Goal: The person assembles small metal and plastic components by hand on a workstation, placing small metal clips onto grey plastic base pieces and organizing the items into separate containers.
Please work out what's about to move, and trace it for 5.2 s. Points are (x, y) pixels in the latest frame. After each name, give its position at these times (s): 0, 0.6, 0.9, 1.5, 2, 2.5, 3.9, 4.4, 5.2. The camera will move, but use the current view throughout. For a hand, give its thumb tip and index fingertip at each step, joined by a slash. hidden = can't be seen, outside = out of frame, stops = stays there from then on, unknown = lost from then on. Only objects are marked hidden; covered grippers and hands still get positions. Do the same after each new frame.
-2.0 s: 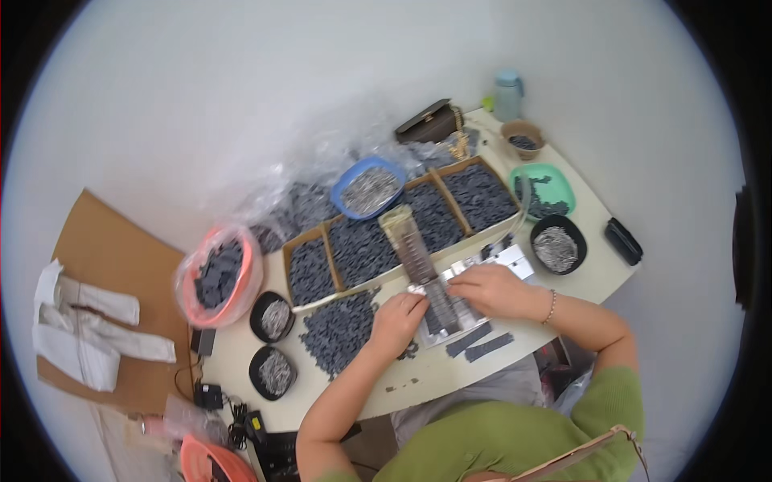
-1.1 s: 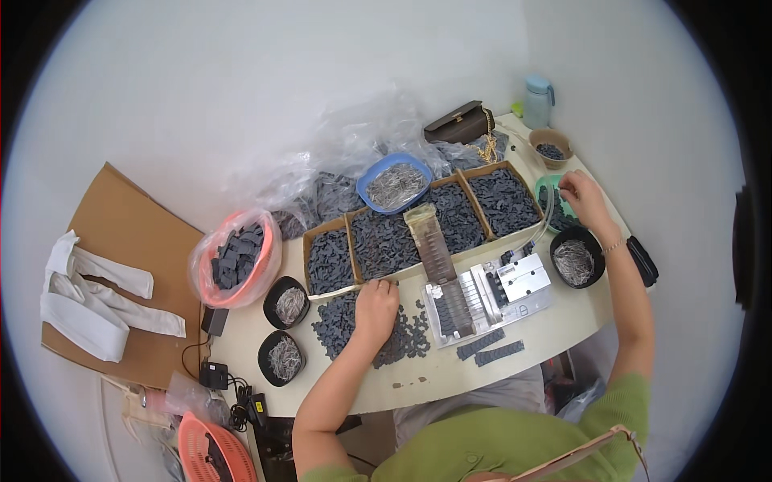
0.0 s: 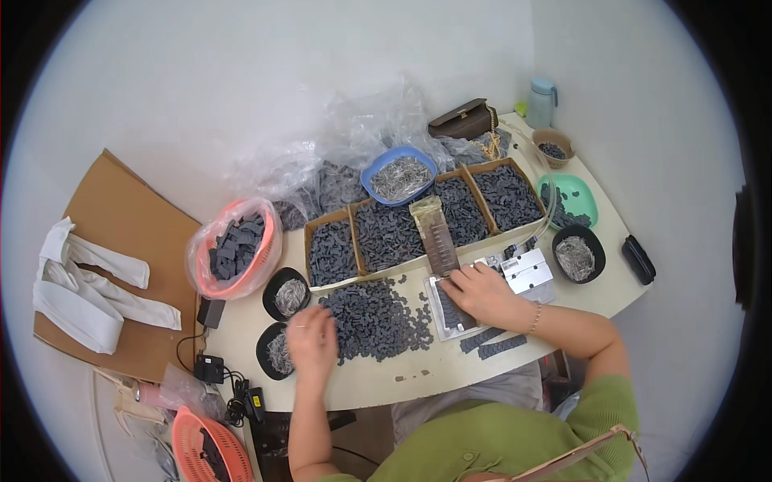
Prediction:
left hand: (331, 321)/(328, 314) (278, 334)/(273, 333) (443, 323)/(444, 318) (459, 339)/(457, 321) (290, 301)/(288, 296) (281, 295)/(277, 293) (449, 313)/(438, 282) (460, 321)/(448, 283) (466, 344)/(457, 305)
right hand: (462, 296)/(451, 285) (573, 259)/(573, 253) (573, 257)/(574, 253) (479, 312)/(474, 306) (467, 270)/(456, 265) (409, 195)/(411, 192) (463, 293)/(457, 283) (470, 297)/(460, 279) (476, 304)/(461, 294)

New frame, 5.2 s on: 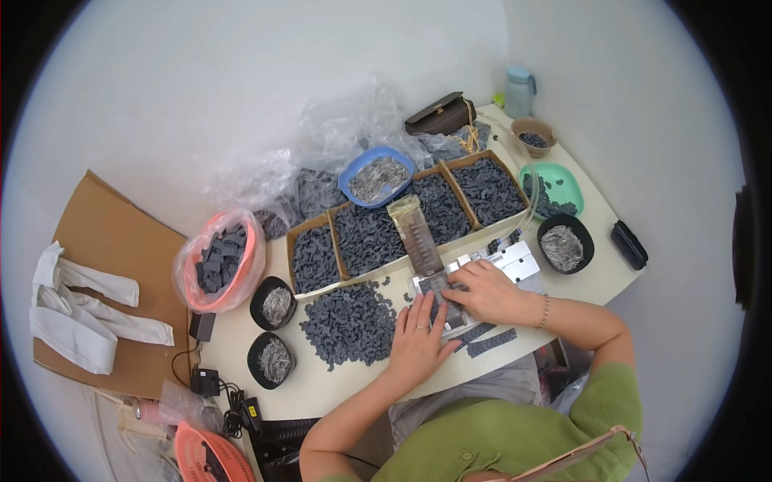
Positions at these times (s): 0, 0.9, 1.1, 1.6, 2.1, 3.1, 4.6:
hinged translucent jig lid: (415, 235) (415, 235) (415, 235) (442, 297) (442, 297) (417, 235) (417, 235)
left hand: (456, 342)/(444, 303) (452, 362)/(437, 319) (446, 332)/(429, 291) (403, 330)/(387, 300) (407, 338)/(399, 312) (413, 296)/(412, 291) (432, 347)/(441, 331)
right hand: (463, 302)/(447, 292) (424, 249)/(430, 247) (399, 176)/(402, 169) (462, 343)/(451, 337) (462, 350)/(449, 341) (487, 191)/(481, 188) (449, 319)/(444, 314)

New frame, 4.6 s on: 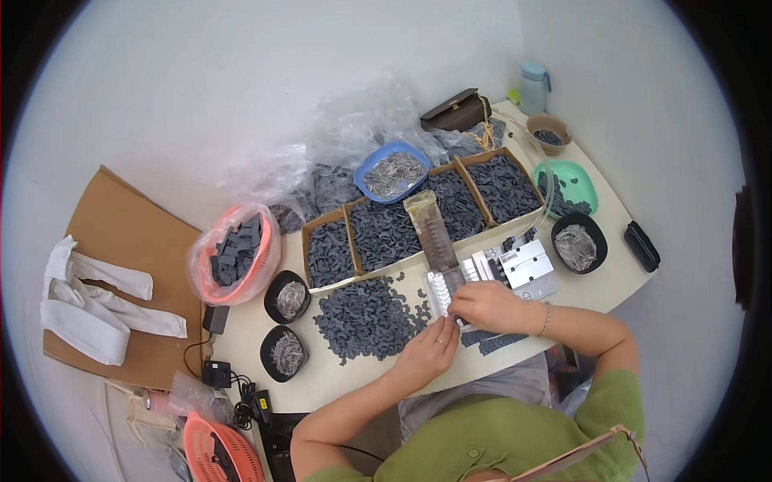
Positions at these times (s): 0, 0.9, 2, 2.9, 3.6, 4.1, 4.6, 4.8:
left hand: (445, 343)/(454, 327) (418, 266)/(420, 260) (419, 289)/(423, 286) (435, 325)/(434, 314) (396, 300)/(399, 291) (394, 304)/(390, 300) (435, 301)/(437, 293) (438, 310)/(443, 294)
right hand: (462, 316)/(457, 310) (462, 221)/(459, 223) (463, 325)/(454, 307) (406, 289)/(401, 283) (462, 306)/(451, 297) (428, 313)/(423, 308) (455, 283)/(452, 277) (453, 286)/(450, 277)

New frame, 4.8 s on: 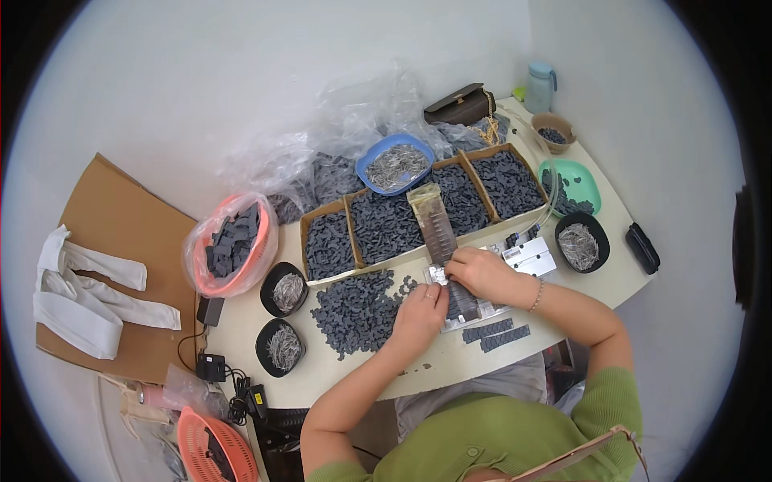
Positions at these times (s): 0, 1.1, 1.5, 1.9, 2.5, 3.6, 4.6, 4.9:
left hand: (438, 305)/(443, 289) (437, 278)/(438, 273) (435, 291)/(443, 278) (423, 308)/(431, 291) (284, 341)/(280, 341) (441, 321)/(450, 303) (285, 295)/(282, 293) (343, 293)/(340, 293)
right hand: (454, 281)/(451, 272) (564, 181)/(565, 177) (552, 185)/(549, 177) (451, 277)/(450, 271) (477, 321)/(460, 309) (510, 292)/(499, 284) (406, 183)/(407, 177) (404, 184)/(406, 177)

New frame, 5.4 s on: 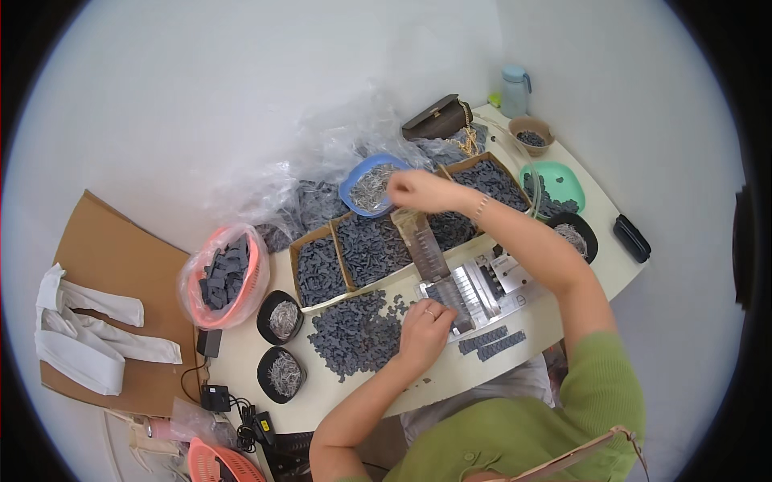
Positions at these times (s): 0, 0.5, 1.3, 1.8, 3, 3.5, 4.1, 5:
hinged translucent jig lid: (421, 246) (421, 246) (421, 246) (421, 246) (421, 246) (421, 246) (421, 246) (436, 279)
left hand: (449, 320)/(454, 313) (430, 324)/(437, 302) (451, 321)/(440, 291) (448, 315)/(441, 289) (442, 311)/(442, 288) (458, 336)/(450, 309) (454, 331)/(443, 301) (407, 331)/(385, 307)
right hand: (393, 200)/(396, 203) (448, 299)/(447, 290) (470, 305)/(456, 291) (467, 299)/(452, 285) (475, 288)/(454, 287) (473, 315)/(459, 299) (475, 300)/(461, 292) (439, 284)/(425, 269)

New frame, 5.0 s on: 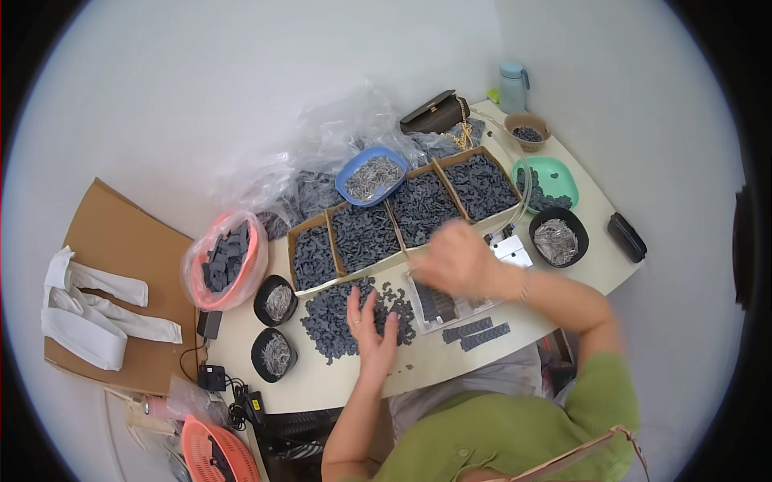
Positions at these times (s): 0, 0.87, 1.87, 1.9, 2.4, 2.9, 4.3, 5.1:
hinged translucent jig lid: (425, 268) (437, 292) (415, 232) stops
grey plastic link assembly: (427, 302) hidden (220, 243) (223, 243) hidden hidden hidden hidden
left hand: (396, 317)/(376, 293) (425, 333)/(426, 315) (216, 237)/(207, 236) (226, 240)/(217, 236) (323, 260)/(322, 256) (434, 333)/(439, 319) (371, 244)/(368, 241) (399, 299)/(399, 286)
right hand: (426, 272)/(413, 257) (447, 280)/(436, 268) (481, 216)/(477, 206) (482, 215)/(477, 205) (483, 226)/(471, 220) (458, 294)/(444, 288) (449, 221)/(447, 220) (453, 319)/(440, 308)

